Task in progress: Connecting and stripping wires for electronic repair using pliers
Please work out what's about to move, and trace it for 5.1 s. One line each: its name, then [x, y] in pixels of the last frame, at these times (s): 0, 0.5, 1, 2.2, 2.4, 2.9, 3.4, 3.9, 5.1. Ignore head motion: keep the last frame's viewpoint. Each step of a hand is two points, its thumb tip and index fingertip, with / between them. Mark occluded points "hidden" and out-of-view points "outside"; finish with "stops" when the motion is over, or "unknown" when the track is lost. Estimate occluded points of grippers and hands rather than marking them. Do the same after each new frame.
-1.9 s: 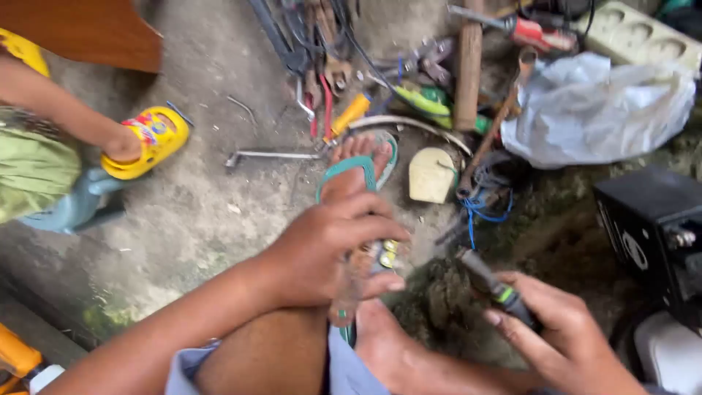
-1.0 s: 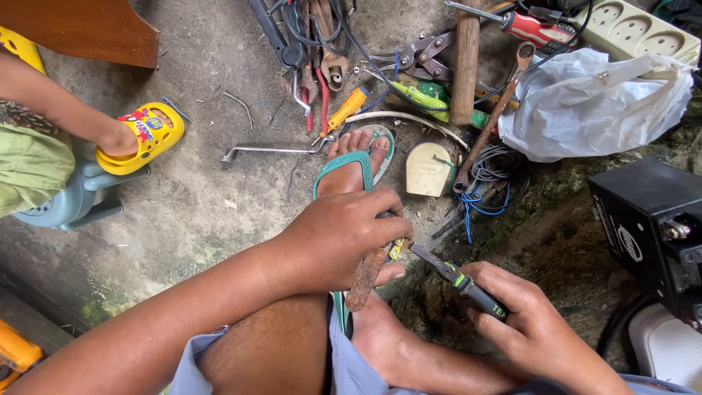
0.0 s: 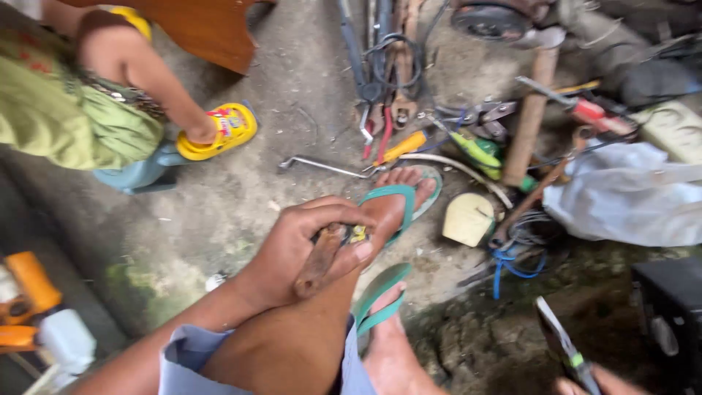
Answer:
round horn with rusty bracket: [336, 244] [397, 246] [408, 248] [402, 253] [402, 254] [401, 262] [386, 326] [342, 209] hidden
green and black pliers: [575, 360] [519, 292] [513, 286] [479, 268] [477, 268] [470, 282] [479, 347] [596, 326] [557, 346]
coil of grey wire: [529, 230] [529, 230] [529, 230] [529, 230] [529, 230] [529, 230] [529, 230] [529, 230] [515, 190]
left hand: [361, 247]/[367, 218] [415, 271]/[424, 228] [426, 271]/[434, 227] [415, 274]/[426, 234] [415, 273]/[425, 235] [413, 281]/[425, 248] [402, 320]/[398, 299] [359, 218]/[356, 199] [403, 178]/[431, 159]
right hand: [523, 366]/[526, 357] [495, 319]/[504, 302] [488, 318]/[500, 289] [479, 307]/[481, 279] [477, 307]/[480, 277] [475, 321]/[475, 303] [488, 377]/[487, 367] [594, 364]/[602, 355] [493, 215]/[509, 193]

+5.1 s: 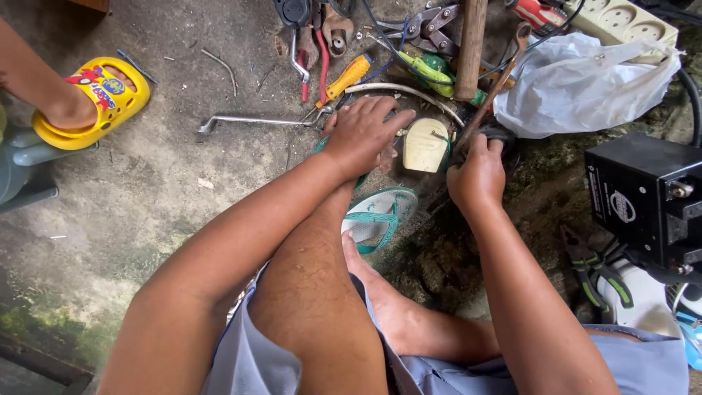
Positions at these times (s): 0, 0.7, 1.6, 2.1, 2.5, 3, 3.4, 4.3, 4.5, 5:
round horn with rusty bracket: hidden [398, 150] [396, 145] [395, 143] [396, 142] [395, 130] stops
coil of grey wire: [496, 138] [527, 153] [486, 118] stops
tangled blue wire bundle: [474, 177] [474, 177] [452, 206] [502, 194] [528, 188] [470, 153] [452, 166] [455, 155] [464, 147] [464, 147]
short dark blue wire: [405, 31] [405, 31] [405, 31] [405, 31] [405, 31] [405, 31] hidden hidden hidden [413, 101]
left hand: [378, 138]/[409, 115] [384, 153]/[397, 128] [384, 158]/[393, 135] [383, 157]/[394, 134] [381, 155]/[394, 132] [353, 106]/[358, 93] [391, 74]/[388, 74] [392, 55]/[392, 57] [390, 59]/[384, 55] [408, 102]/[408, 100]
right hand: [462, 169]/[475, 147] [513, 191]/[536, 170] [471, 235]/[470, 219] [502, 217]/[515, 209] [529, 212]/[543, 205] [470, 187]/[479, 170] [460, 200]/[458, 187] [439, 206]/[443, 186] [447, 208]/[450, 189] [402, 157]/[399, 147]

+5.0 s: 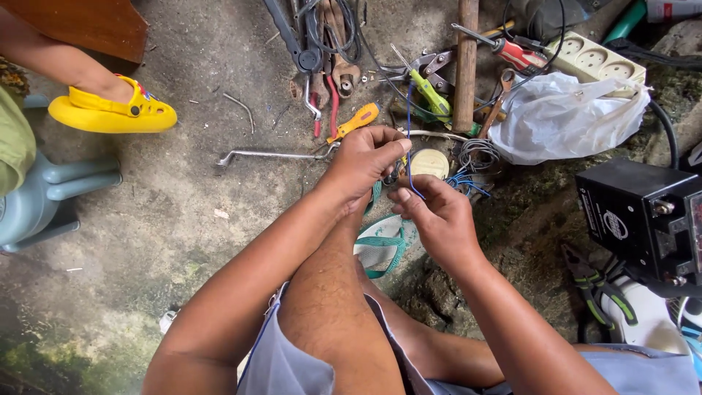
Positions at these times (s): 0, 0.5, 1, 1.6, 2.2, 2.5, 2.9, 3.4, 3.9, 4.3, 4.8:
green and black pliers: [592, 284] [592, 284] [592, 284] [592, 284] [578, 276] [565, 274] [560, 268] [544, 268] [545, 256] [546, 247] [546, 247]
short dark blue wire: [409, 143] [398, 142] [423, 186] [438, 191] [411, 199] [362, 148] [316, 102] [327, 119] [337, 136] [360, 135] [393, 134]
rusty tin snips with yellow handles: [434, 69] [434, 69] [434, 69] [434, 69] [434, 69] [434, 69] [434, 69] [434, 69] [416, 65] [425, 64] [435, 53]
silver offset ring wrench: [276, 155] [276, 155] [276, 155] [276, 155] [276, 155] [276, 155] [276, 155] [257, 159] [258, 148] [268, 143] [268, 143]
left hand: [406, 145]/[405, 143] [395, 140]/[395, 140] [424, 184]/[427, 162] [427, 199]/[435, 200] [403, 208]/[408, 209] [389, 180]/[392, 181] [325, 112]/[328, 112] [323, 157]/[315, 146] [338, 146]/[334, 135] [414, 176]/[404, 152] [406, 163]/[403, 156]
right hand: [401, 194]/[398, 184] [409, 195]/[413, 188] [429, 193]/[431, 191] [539, 287]/[554, 271] [575, 305]/[589, 297] [567, 300]/[585, 293] [556, 293]/[569, 286] [550, 278]/[558, 274] [424, 96]/[416, 68] [443, 91]/[429, 61] [453, 81]/[460, 53]

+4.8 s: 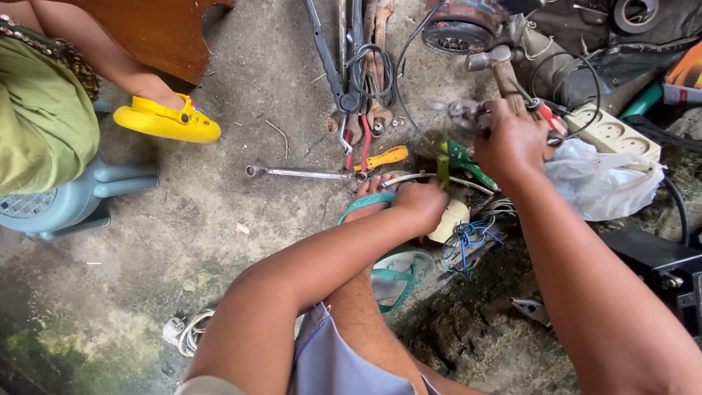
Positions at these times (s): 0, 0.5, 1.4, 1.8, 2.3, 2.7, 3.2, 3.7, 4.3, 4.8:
short dark blue wire: [428, 184] [471, 188] hidden outside outside outside outside outside outside outside
rusty tin snips with yellow handles: [469, 114] [698, 157] hidden outside outside outside outside outside outside outside
left hand: [432, 209]/[430, 202] [477, 204]/[469, 190] unknown
right hand: [484, 140]/[493, 117] [631, 198]/[653, 191] unknown

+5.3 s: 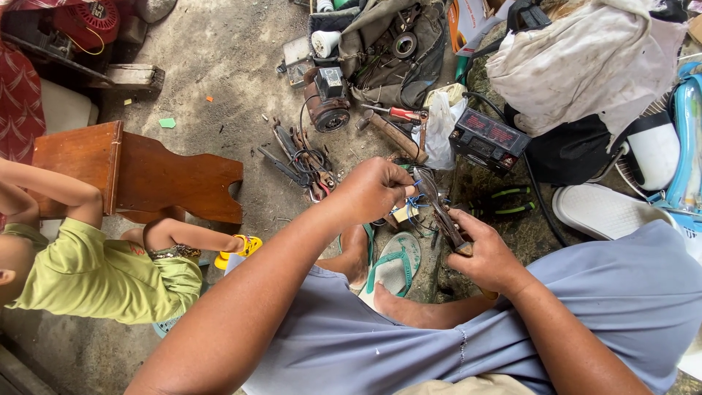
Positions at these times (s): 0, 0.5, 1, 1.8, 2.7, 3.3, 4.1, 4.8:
short dark blue wire: [415, 183] [415, 185] [419, 181] [420, 188] [421, 206] [422, 207] [417, 192] [421, 201]
left hand: [409, 193]/[416, 193] [408, 192]/[415, 193] [411, 190]/[418, 189] [411, 193]/[417, 193] [413, 204]/[418, 205] [416, 203]/[422, 207] [419, 198]/[425, 209] [417, 207]/[426, 216]
right hand: [451, 260]/[441, 215] [451, 261]/[441, 219] [452, 258]/[440, 231] [454, 257]/[441, 223] [457, 243]/[466, 196] [460, 242]/[467, 200] [457, 242]/[460, 196] [450, 262]/[431, 215]

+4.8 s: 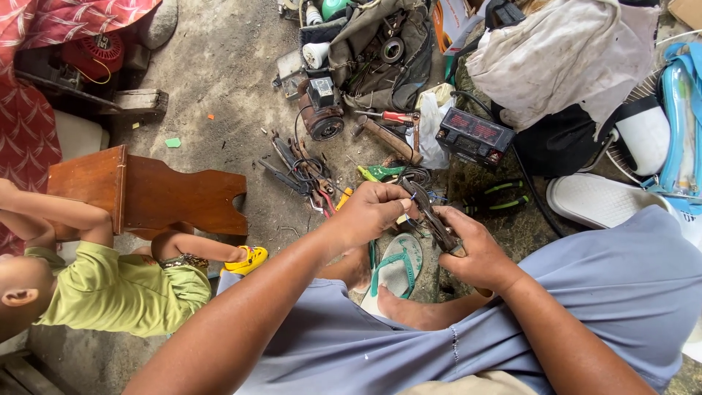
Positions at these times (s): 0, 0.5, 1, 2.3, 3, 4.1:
short dark blue wire: [411, 199] [422, 223] [418, 177] [469, 201] [468, 201] [461, 203]
rusty tin snips with yellow handles: [432, 219] [457, 215] [455, 216] [461, 230] stops
left hand: [407, 205]/[417, 213] [409, 225]/[420, 231] [412, 176]/[418, 171] [446, 168]/[444, 175] stops
right hand: [448, 257]/[426, 212] [453, 254]/[440, 209] [463, 253]/[472, 203] [475, 198]/[473, 198] [474, 198]/[472, 199] [470, 204]/[467, 205]

